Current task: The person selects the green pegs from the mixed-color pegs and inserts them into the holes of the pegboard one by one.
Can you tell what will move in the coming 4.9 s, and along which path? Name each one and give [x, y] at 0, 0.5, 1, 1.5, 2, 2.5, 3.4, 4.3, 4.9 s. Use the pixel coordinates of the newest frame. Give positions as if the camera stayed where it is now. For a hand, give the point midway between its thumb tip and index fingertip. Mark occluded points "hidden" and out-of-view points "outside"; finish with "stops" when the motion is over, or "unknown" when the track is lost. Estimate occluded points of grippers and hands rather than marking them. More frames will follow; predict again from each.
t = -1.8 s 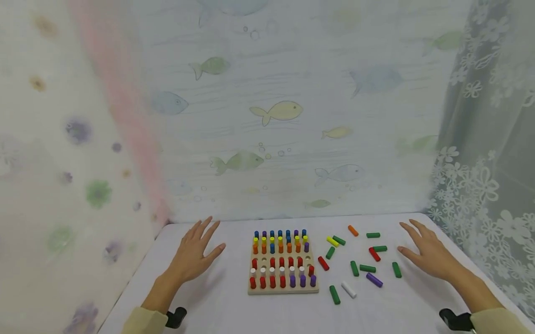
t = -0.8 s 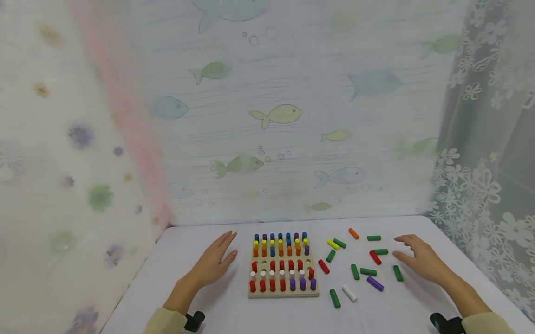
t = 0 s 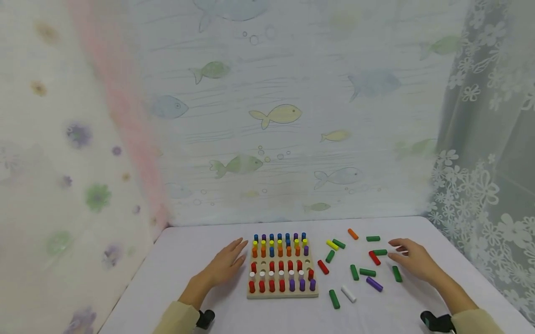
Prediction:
green wooden peg: [380, 252] [380, 252] [380, 252] [380, 253] [379, 251] [380, 248] [374, 245] [353, 244] [337, 248]
right hand: [386, 248] [384, 249] [382, 249] [380, 252] [379, 253] [381, 251] [375, 244] [353, 244] [338, 245]

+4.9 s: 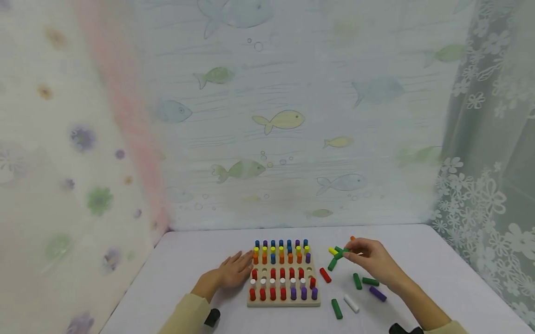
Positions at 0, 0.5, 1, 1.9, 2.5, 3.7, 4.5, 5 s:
green wooden peg: [339, 255] [331, 255] [324, 255] [306, 257] [296, 256] [275, 262] [260, 261] [257, 263]
right hand: [341, 252] [331, 252] [323, 252] [303, 253] [293, 253] [273, 258] [257, 257] [254, 260]

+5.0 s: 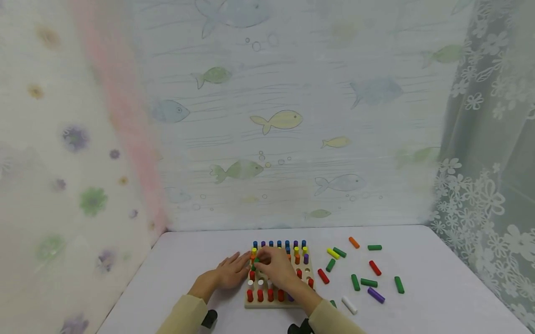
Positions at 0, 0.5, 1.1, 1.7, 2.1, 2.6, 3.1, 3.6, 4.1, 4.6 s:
right hand: [252, 261] [252, 263] [251, 265] [248, 265] [252, 264] [273, 261] [297, 259] [321, 251] [343, 243] [359, 238]

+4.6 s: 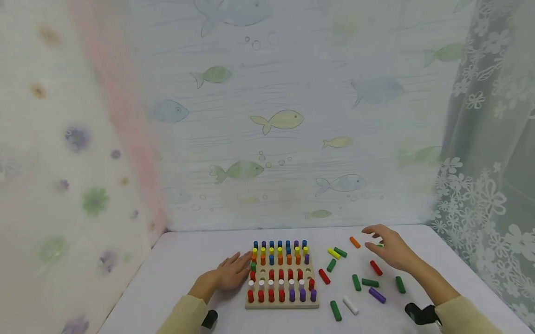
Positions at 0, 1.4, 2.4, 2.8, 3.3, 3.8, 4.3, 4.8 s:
green wooden peg: [378, 246] [378, 246] [377, 250] [376, 252] [376, 251] [373, 250] [368, 252] [360, 253]
right hand: [360, 239] [377, 245] [376, 250] [376, 253] [375, 253] [372, 251] [366, 251] [357, 252]

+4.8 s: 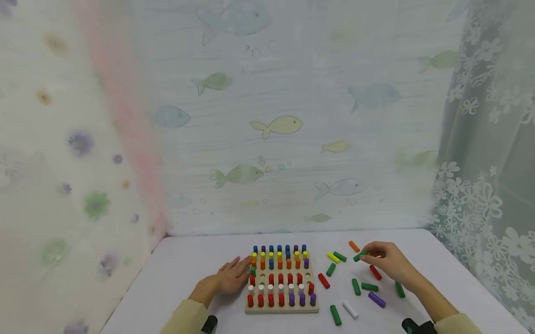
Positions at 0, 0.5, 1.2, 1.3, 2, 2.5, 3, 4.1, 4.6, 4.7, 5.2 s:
green wooden peg: [359, 256] [352, 257] [337, 259] [336, 260] [322, 260] [312, 261] [300, 263] [271, 267] [265, 267] stops
right hand: [357, 256] [349, 257] [337, 257] [335, 257] [320, 257] [309, 258] [297, 261] [269, 264] [261, 263] stops

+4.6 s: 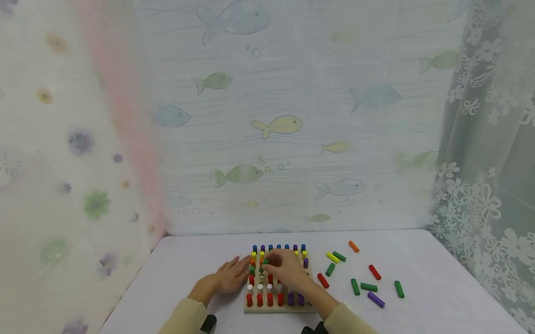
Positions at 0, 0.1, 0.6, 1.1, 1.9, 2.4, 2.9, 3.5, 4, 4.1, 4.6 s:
right hand: [260, 263] [259, 264] [259, 264] [258, 265] [257, 269] [256, 270] [263, 270] [279, 265] [301, 260] [306, 258] [328, 251]

